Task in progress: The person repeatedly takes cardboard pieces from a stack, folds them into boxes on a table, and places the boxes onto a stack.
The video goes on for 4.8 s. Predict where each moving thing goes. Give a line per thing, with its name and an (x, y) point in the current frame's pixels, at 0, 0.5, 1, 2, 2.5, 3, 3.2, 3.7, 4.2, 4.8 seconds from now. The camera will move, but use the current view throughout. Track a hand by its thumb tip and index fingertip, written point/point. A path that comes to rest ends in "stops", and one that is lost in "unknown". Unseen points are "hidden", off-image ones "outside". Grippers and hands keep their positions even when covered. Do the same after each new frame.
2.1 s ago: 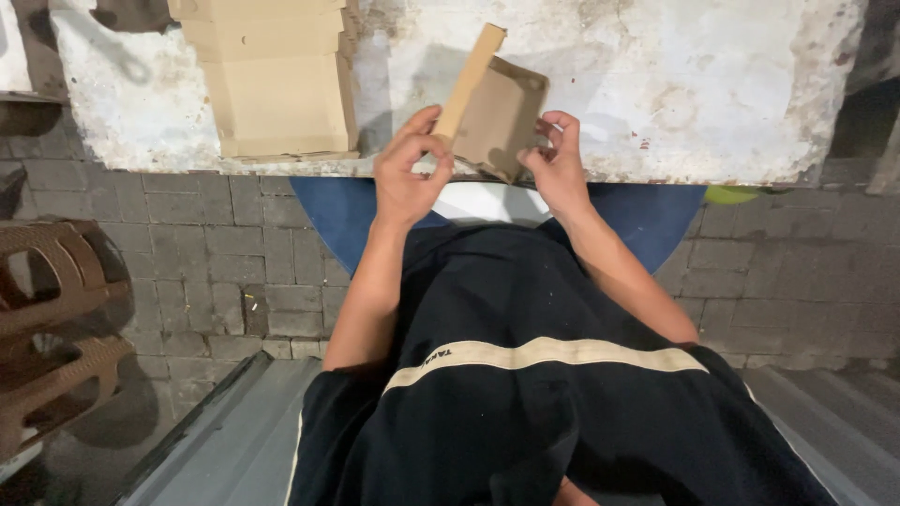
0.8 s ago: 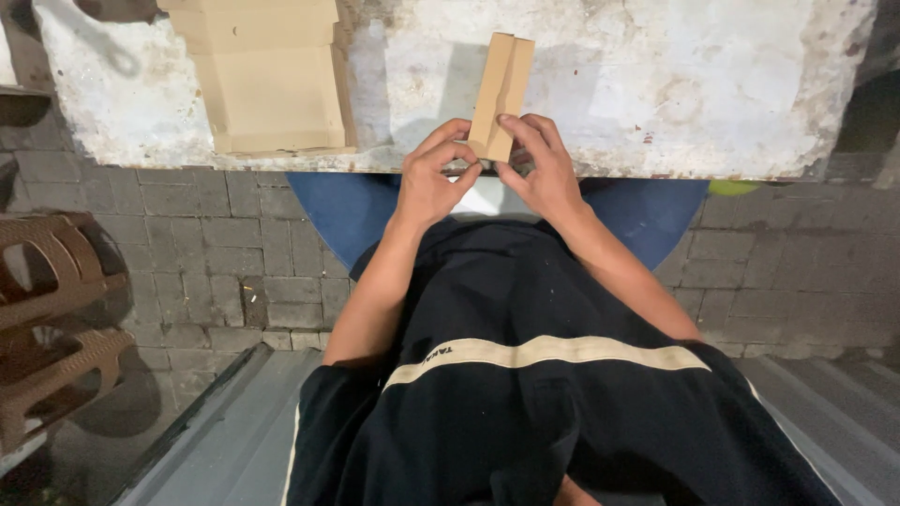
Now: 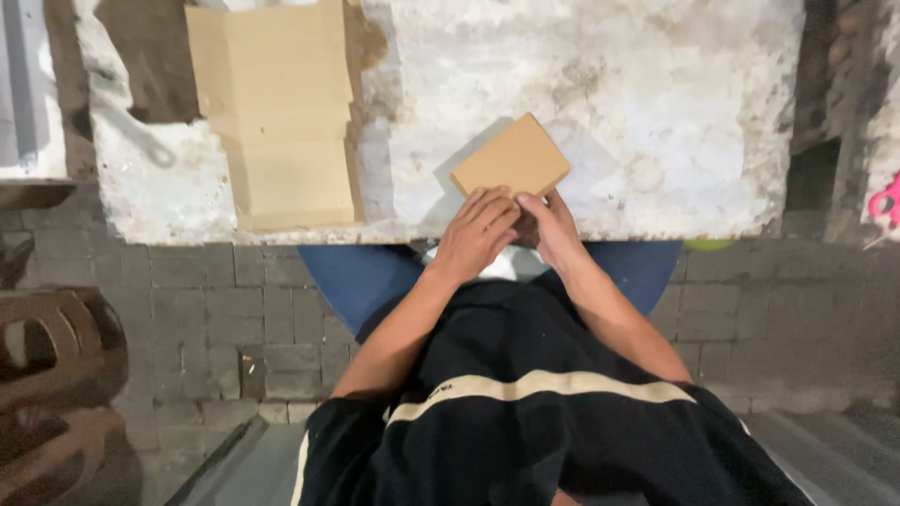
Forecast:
brown cardboard box: (510, 160) outside outside hidden hidden hidden hidden hidden hidden hidden
brown cardboard box blank with a small dark spot: (278, 115) (278, 115) (278, 115) (278, 115) (289, 103) (277, 96) (240, 102) (565, 167) (565, 101) (547, 98)
left hand: (516, 229)/(519, 210) (397, 202)/(388, 186) (374, 183)/(347, 161) (347, 164)/(343, 159) (335, 165)/(338, 166) (315, 165)/(315, 172) (262, 161)/(274, 171) (504, 198)/(496, 201) (515, 148)/(525, 121) (570, 198)/(564, 196)
right hand: (522, 193)/(529, 183) outside (457, 155)/(455, 157) (501, 207)/(497, 202) (509, 206)/(503, 201) (509, 207)/(500, 202) (512, 204)/(501, 201) (716, 149)/(647, 133) (566, 216)/(559, 223) (591, 163)/(590, 167)

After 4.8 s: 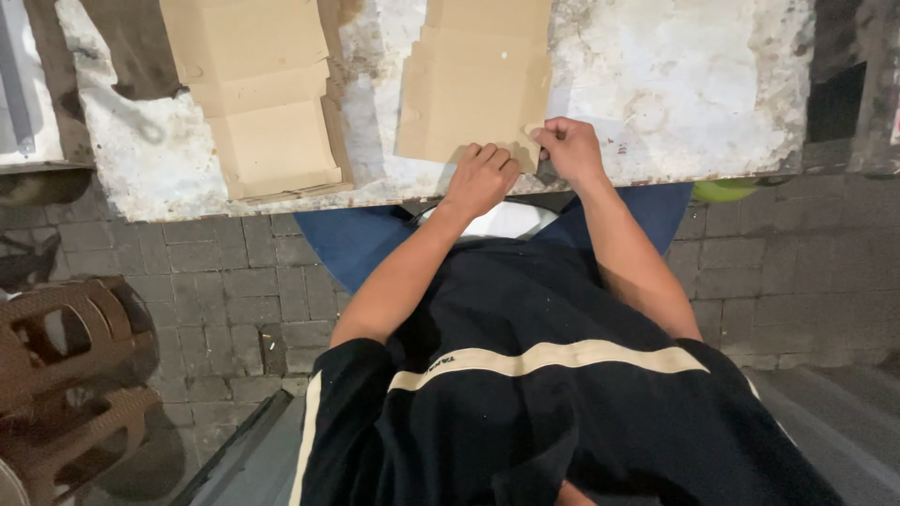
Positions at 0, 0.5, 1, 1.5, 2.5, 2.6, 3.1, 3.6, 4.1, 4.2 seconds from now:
brown cardboard box blank with a small dark spot: (478, 70) (477, 69) (455, 80) (448, 81) (413, 109) (413, 106) (480, 93) (495, 88) (509, 90) (509, 91)
left hand: (517, 172)/(511, 169) (498, 159)/(502, 160) (504, 157)/(503, 155) (502, 154)/(503, 155) (498, 148)/(485, 136) (498, 148)/(485, 138) (441, 153)/(442, 164) (457, 151)/(458, 147) (482, 163)/(474, 149) (483, 163)/(475, 149)
right hand: (537, 134)/(538, 138) (522, 140)/(523, 143) (515, 144)/(516, 147) (511, 147)/(506, 146) (507, 151)/(510, 154) (509, 152)/(513, 156) (527, 142)/(543, 116) (495, 168)/(503, 170) (496, 169)/(497, 165) (496, 168)/(497, 164)

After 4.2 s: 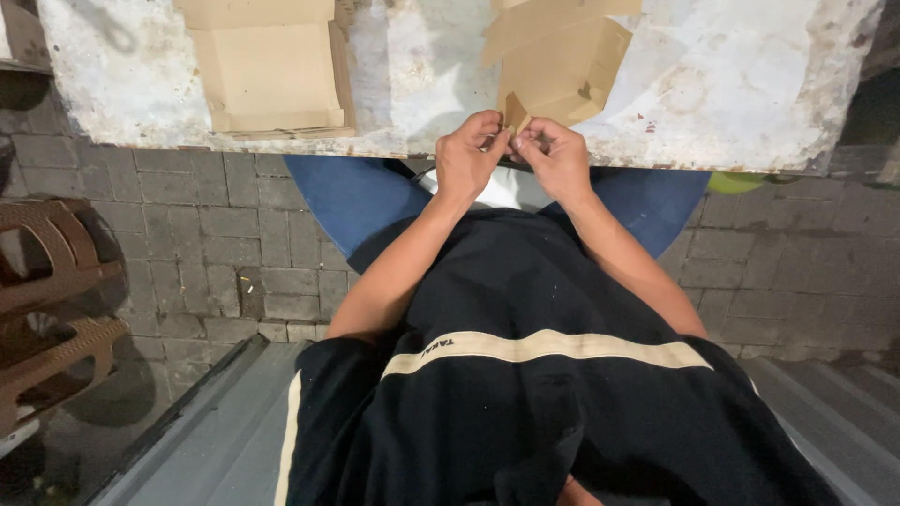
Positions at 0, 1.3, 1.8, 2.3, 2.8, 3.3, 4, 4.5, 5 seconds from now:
brown cardboard box blank with a small dark spot: (555, 56) (537, 59) (529, 67) (480, 88) (469, 82) (463, 103) (463, 99) (462, 96) (478, 92)
left hand: (504, 134)/(498, 117) (498, 142)/(501, 134) (480, 139)/(473, 137) (441, 153)/(442, 152) (522, 74)/(519, 82) (514, 132)/(509, 121) (520, 137)/(519, 129) (511, 127)/(510, 120) (527, 142)/(530, 126)
right hand: (516, 140)/(518, 135) (502, 142)/(507, 125) (495, 169)/(501, 132) (517, 131)/(544, 103) (533, 130)/(537, 112) (534, 121)/(534, 127) (527, 119)/(527, 126) (525, 122)/(527, 121) (531, 123)/(532, 117)

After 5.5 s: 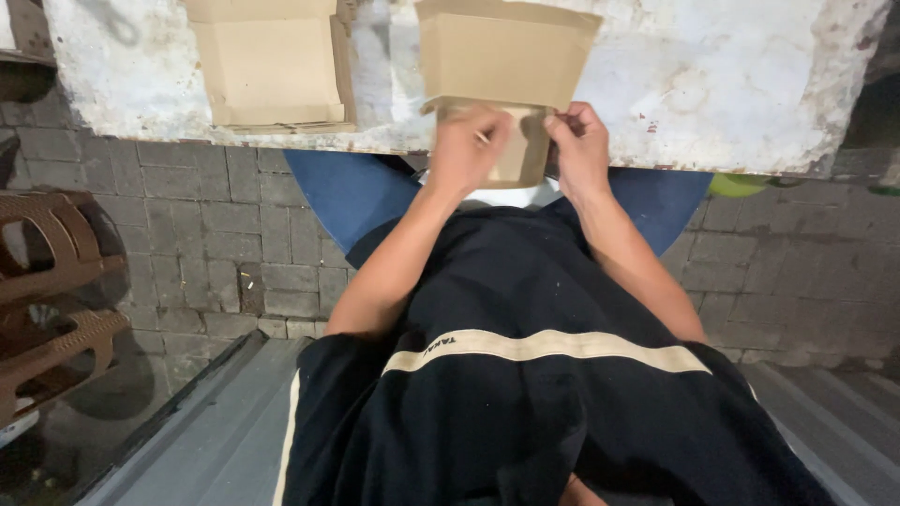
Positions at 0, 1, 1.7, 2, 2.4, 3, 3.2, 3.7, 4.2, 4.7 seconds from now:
brown cardboard box blank with a small dark spot: (503, 87) (577, 119) (578, 143) (577, 146) (582, 147) (529, 103) (511, 127) (512, 121) (519, 85) (471, 88)
left hand: (503, 129)/(511, 119) (498, 138)/(521, 136) (524, 120)/(520, 119) (525, 122)/(523, 116) (528, 135)/(532, 124) (465, 118)/(455, 109) (446, 117)/(449, 74) (457, 103)/(471, 103) (466, 84)/(425, 51) (519, 130)/(515, 132)
right hand: (548, 119)/(556, 115) (566, 109)/(572, 106) (569, 124)/(545, 104) (557, 125)/(538, 106) (542, 134)/(531, 116) (532, 139)/(544, 112) (570, 111)/(602, 66) (574, 97)/(572, 73) (561, 106)/(600, 78) (529, 132)/(533, 126)

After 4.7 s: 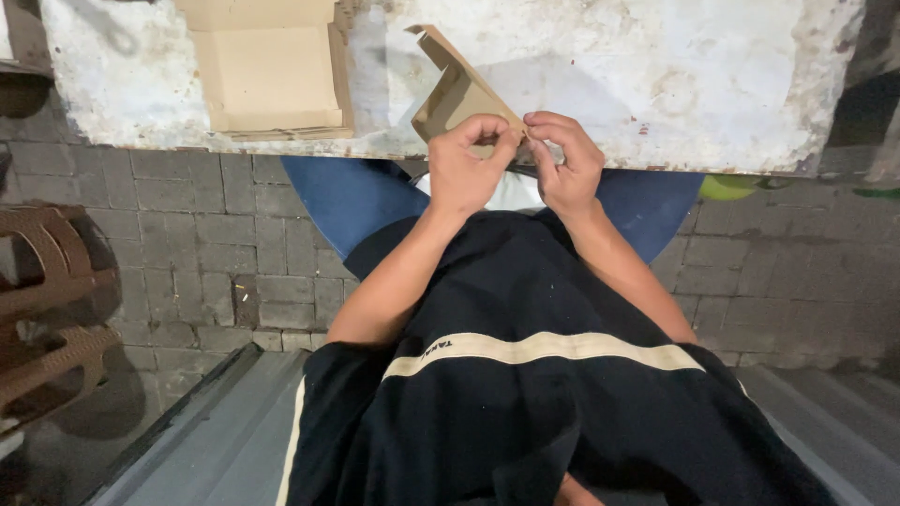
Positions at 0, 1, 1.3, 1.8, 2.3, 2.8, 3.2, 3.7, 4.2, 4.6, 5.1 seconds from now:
brown cardboard box blank with a small dark spot: (467, 96) (458, 103) (459, 113) (487, 127) (512, 121) (543, 109) (544, 105) (546, 117) (554, 115) (535, 99) (483, 100)
left hand: (514, 136)/(510, 138) (511, 139)/(515, 131) (510, 147)/(519, 136) (465, 122)/(458, 117) (476, 114)/(459, 92) (517, 130)/(517, 125) (518, 129)/(520, 123) (514, 126)/(520, 123) (521, 136)/(531, 132) (507, 131)/(509, 135) (417, 131)/(402, 128)
right hand: (524, 138)/(528, 132) (523, 132)/(529, 129) (522, 140)/(531, 136) (544, 124)/(547, 118) (563, 126)/(564, 127) (541, 127)/(540, 124) (539, 125)/(532, 125) (534, 130)/(530, 123) (531, 132)/(537, 112) (523, 147)/(514, 128) (556, 140)/(581, 123)

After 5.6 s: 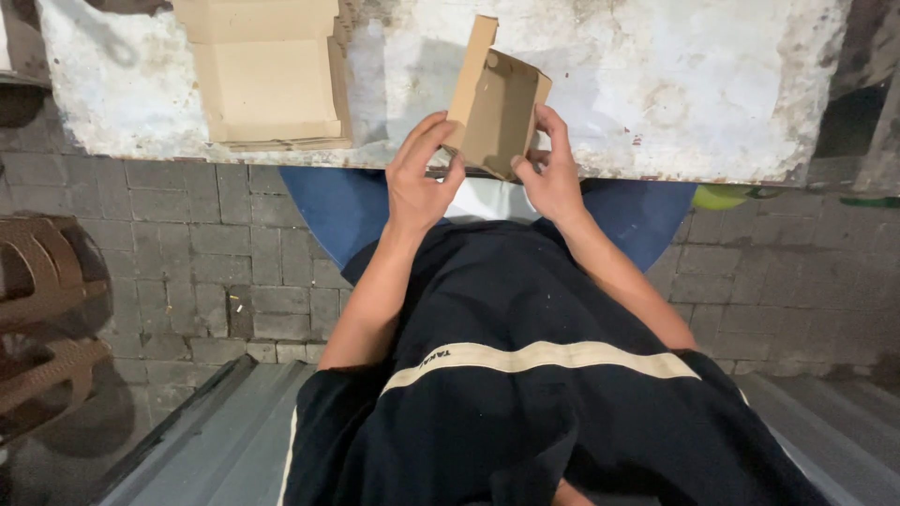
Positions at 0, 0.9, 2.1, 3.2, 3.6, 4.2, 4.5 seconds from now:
brown cardboard box blank with a small dark spot: (498, 101) (493, 104) outside hidden hidden hidden hidden
flat brown cardboard box blank: (263, 55) (263, 55) (263, 55) (263, 55) (263, 55) (242, 25) (171, 30)
left hand: (457, 152)/(452, 122) (485, 168)/(486, 150) (426, 140)/(426, 128) (320, 99)/(311, 95) (316, 106)/(306, 102) (292, 100)/(295, 102) (240, 95)/(247, 91)
right hand: (519, 156)/(540, 104) (492, 168)/(505, 131) outside (493, 174)/(483, 173) (492, 179)/(483, 177) (492, 177)/(482, 178) (508, 171)/(492, 175)

